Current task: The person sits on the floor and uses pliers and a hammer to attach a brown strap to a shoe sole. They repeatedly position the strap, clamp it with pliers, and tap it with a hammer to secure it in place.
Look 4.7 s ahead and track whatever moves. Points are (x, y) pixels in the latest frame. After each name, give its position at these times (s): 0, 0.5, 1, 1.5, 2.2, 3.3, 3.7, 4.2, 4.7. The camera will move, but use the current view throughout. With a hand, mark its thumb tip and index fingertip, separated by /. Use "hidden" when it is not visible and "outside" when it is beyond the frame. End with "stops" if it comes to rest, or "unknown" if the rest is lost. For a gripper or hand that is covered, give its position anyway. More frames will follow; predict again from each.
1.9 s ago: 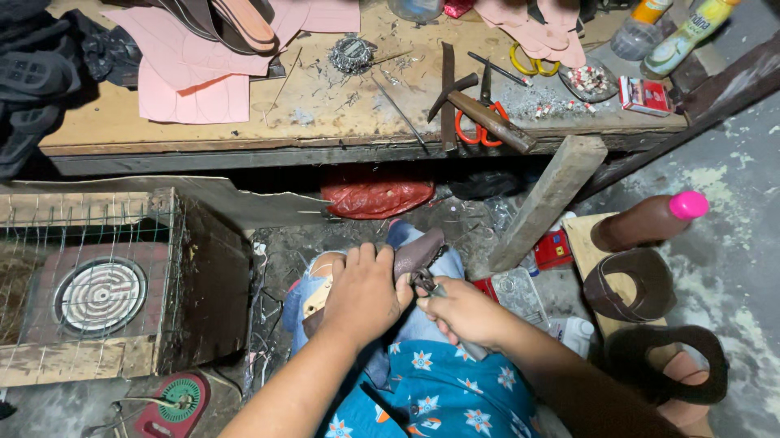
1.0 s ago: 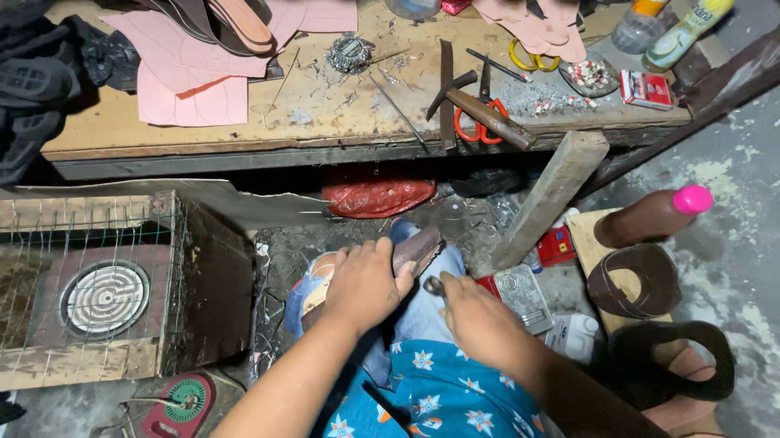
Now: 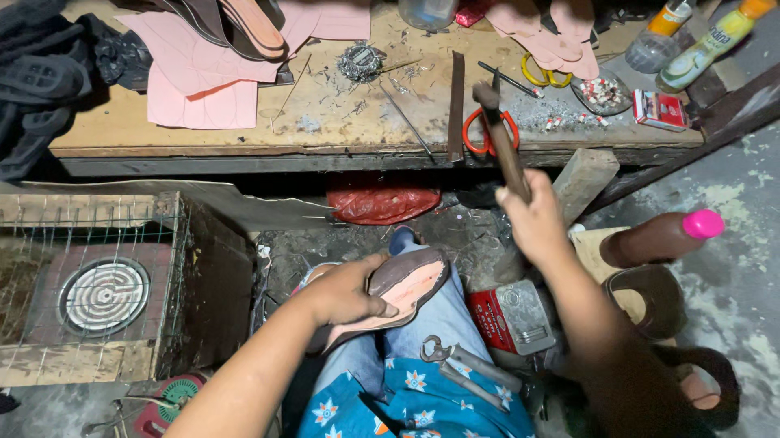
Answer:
brown shoe on a wooden last: (384, 296) (380, 295) (377, 293) (377, 290) (383, 297) (397, 288) (368, 250) (355, 296) (362, 289)
wooden-handled cobbler's hammer: (503, 148) (457, 297) (452, 292) (433, 312) (484, 270) (478, 275) (463, 134) (440, 131) (440, 131)
left hand: (390, 313)/(387, 255) (390, 314)/(396, 270) (357, 318)/(360, 274) (354, 310)/(362, 273) (372, 320)/(367, 276) (413, 316)/(415, 264) (338, 249)/(330, 225) (321, 324)/(299, 290) (352, 293)/(346, 279)
right hand: (492, 184)/(510, 165) (457, 320)/(463, 305) (447, 310)/(446, 290) (416, 327)/(421, 310) (471, 293)/(474, 280) (488, 300)/(488, 264) (468, 151)/(466, 117) (370, 266)/(368, 240) (368, 288)/(365, 278)

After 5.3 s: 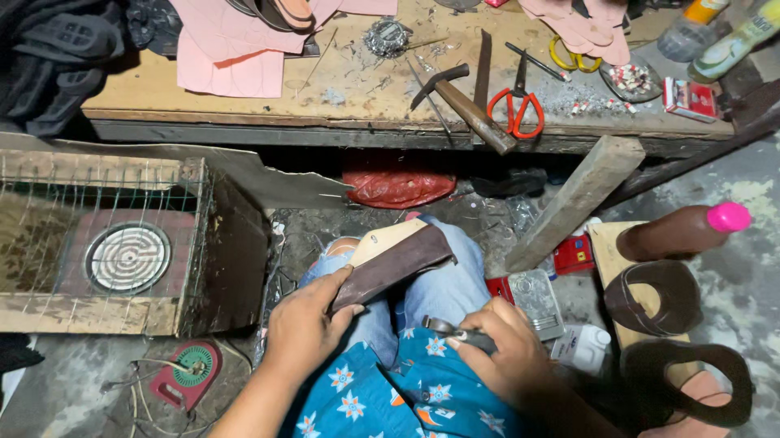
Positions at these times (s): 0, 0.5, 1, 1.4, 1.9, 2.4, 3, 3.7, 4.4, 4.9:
brown shoe on a wooden last: (390, 259) (366, 256) (366, 255) (373, 261) stops
metal pincer pliers: (473, 339) (404, 315) (404, 316) (391, 307) (440, 306) (436, 288) (430, 289) (423, 284) (425, 303) (398, 325)
left hand: (360, 307)/(347, 267) (351, 316)/(343, 265) (346, 326)/(357, 274) (346, 310)/(349, 262) (343, 293)/(347, 253) (385, 280)/(385, 247) (393, 271)/(383, 254) (392, 275)/(378, 259) (344, 304)/(345, 250) (358, 322)/(350, 265)
right hand: (459, 347)/(466, 324) (398, 332)/(380, 306) (414, 329)/(403, 308) (382, 314)/(382, 290) (428, 321)/(421, 286) (438, 298)/(435, 277) (446, 302)/(442, 285) (413, 292)/(425, 278) (409, 314)/(403, 286) (395, 336)/(389, 288)

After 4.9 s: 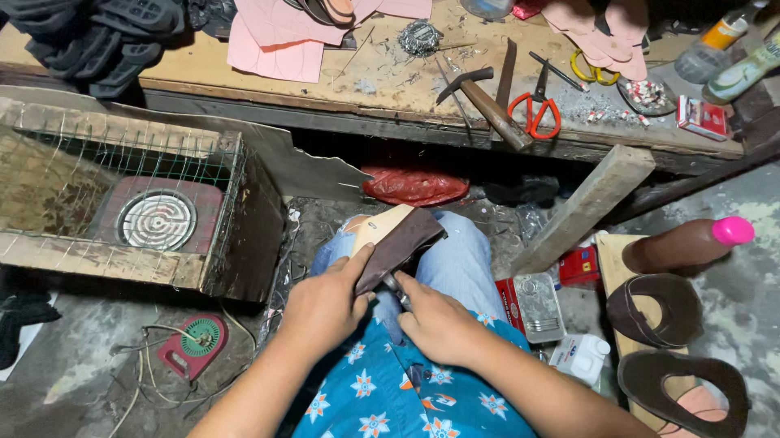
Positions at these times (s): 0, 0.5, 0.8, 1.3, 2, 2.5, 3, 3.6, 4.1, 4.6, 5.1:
metal pincer pliers: (408, 303) (419, 301) (412, 302) (414, 298) (405, 295) (405, 298) (412, 294) (405, 286) (413, 291) (416, 281) (418, 274)
left hand: (369, 299)/(367, 244) (374, 292)/(372, 242) (373, 294)/(376, 236) (373, 297)/(387, 247) (372, 267)/(387, 240) (375, 276)/(388, 242) (375, 285)/(390, 247) (379, 260)/(385, 237) (380, 272)/(391, 241) (384, 272)/(387, 238) (383, 264)/(386, 232)
right hand: (403, 317)/(400, 272) (411, 313)/(419, 299) (418, 308)/(406, 271) (399, 299)/(407, 287) (407, 305)/(414, 291) (417, 312)/(416, 298) (417, 307)/(416, 285) (419, 301)/(417, 285) (423, 299)/(424, 291) (433, 292)/(430, 282) (431, 281)/(429, 269)

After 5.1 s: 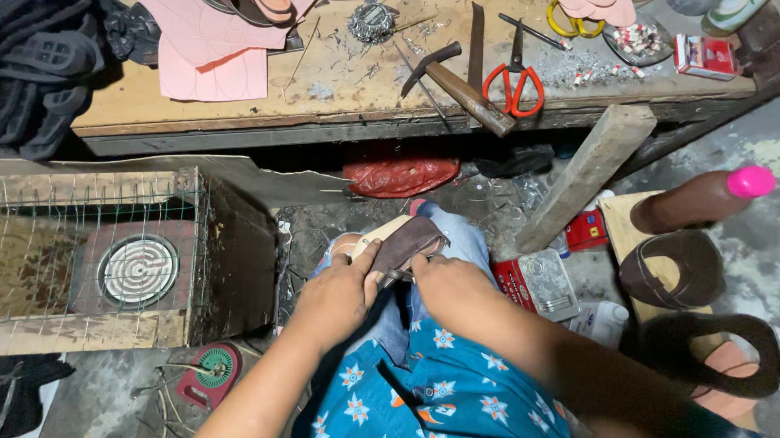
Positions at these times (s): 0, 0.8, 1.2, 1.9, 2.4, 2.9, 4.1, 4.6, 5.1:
brown shoe on a wooden last: (392, 249) (394, 247) (397, 248) (397, 254) (392, 271) (389, 271) (390, 265) (382, 271) (382, 266)
metal pincer pliers: (414, 280) (415, 275) (428, 299) (476, 356) stops
wooden-handled cobbler's hammer: (459, 90) (459, 90) (459, 90) (459, 91) (508, 160) (461, 267) (471, 296) (449, 270) (458, 254)
left hand: (375, 278)/(374, 242) (385, 261)/(377, 231) (393, 255)/(384, 227) (385, 290)/(369, 233) (353, 297)/(360, 281) (361, 295)/(366, 278) (366, 293)/(366, 282) (357, 296)/(358, 282) (352, 294)/(349, 263)
right hand: (429, 284)/(425, 271) (431, 287)/(430, 275) (438, 307)/(437, 297) (465, 134)/(488, 85) (503, 209)/(493, 188) (456, 284)/(457, 263) (425, 292)/(435, 278) (437, 288)/(428, 248) (452, 278)/(457, 254)

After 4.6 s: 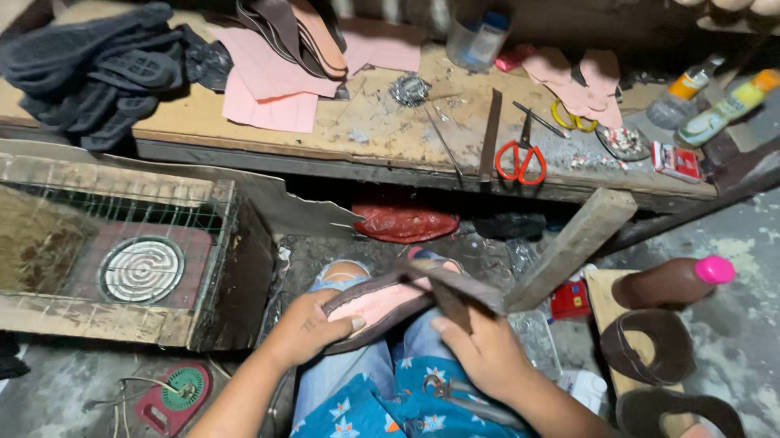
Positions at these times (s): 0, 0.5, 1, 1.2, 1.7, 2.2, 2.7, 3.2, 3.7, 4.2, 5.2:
brown shoe on a wooden last: (384, 304) (385, 299) (377, 289) (381, 290) (376, 290) (381, 282) (369, 273) (388, 290) (349, 287) (347, 285) (380, 272)
wooden-handled cobbler's hammer: (455, 307) (458, 298) (437, 290) (415, 288) (392, 278) (442, 177) (450, 151) (461, 157) stops
left hand: (358, 325)/(359, 313) (354, 322)/(354, 292) (348, 318)/(351, 282) (349, 319)/(353, 286) (352, 313)/(356, 283) (345, 310)/(352, 281) (342, 297)/(342, 273) (351, 300)/(382, 287) (318, 281)/(367, 272) (317, 280)/(363, 271) (404, 298)/(373, 259)
right hand: (440, 324)/(436, 285) (449, 321)/(455, 299) (443, 322)/(441, 280) (420, 317)/(417, 273) (408, 310)/(397, 272) (448, 201)/(436, 159) (451, 166)/(445, 132) (428, 214)/(411, 237) (431, 316)/(423, 312) (434, 388)/(431, 382) (397, 242)/(390, 256)

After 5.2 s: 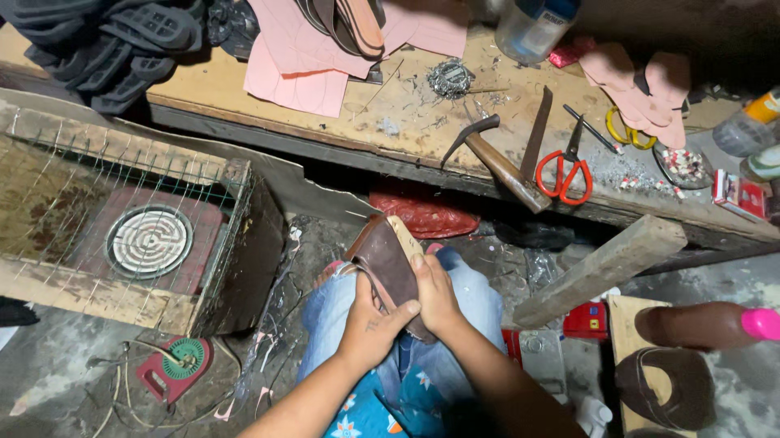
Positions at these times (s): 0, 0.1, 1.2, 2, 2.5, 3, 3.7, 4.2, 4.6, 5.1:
brown shoe on a wooden last: (392, 274) (392, 272) (400, 289) (371, 298) (385, 293) (367, 298) (364, 314) (385, 335) (397, 335) (382, 354)
left hand: (415, 306)/(386, 259) (414, 301)/(387, 258) (397, 313)/(379, 271) (338, 249)/(393, 248) (378, 281)/(391, 258) (329, 255)/(375, 250) (327, 267)/(383, 265) (362, 320)/(411, 308) (377, 317)/(409, 306) (408, 369)/(372, 253)
right hand: (414, 246)/(405, 257) (415, 245)/(404, 256) (441, 243)/(391, 249) (411, 294)/(389, 314) (415, 277)/(393, 275) (423, 274)/(384, 304) (403, 291)/(388, 313) (398, 350)/(422, 292) (414, 335)/(427, 272) (376, 327)/(374, 277)

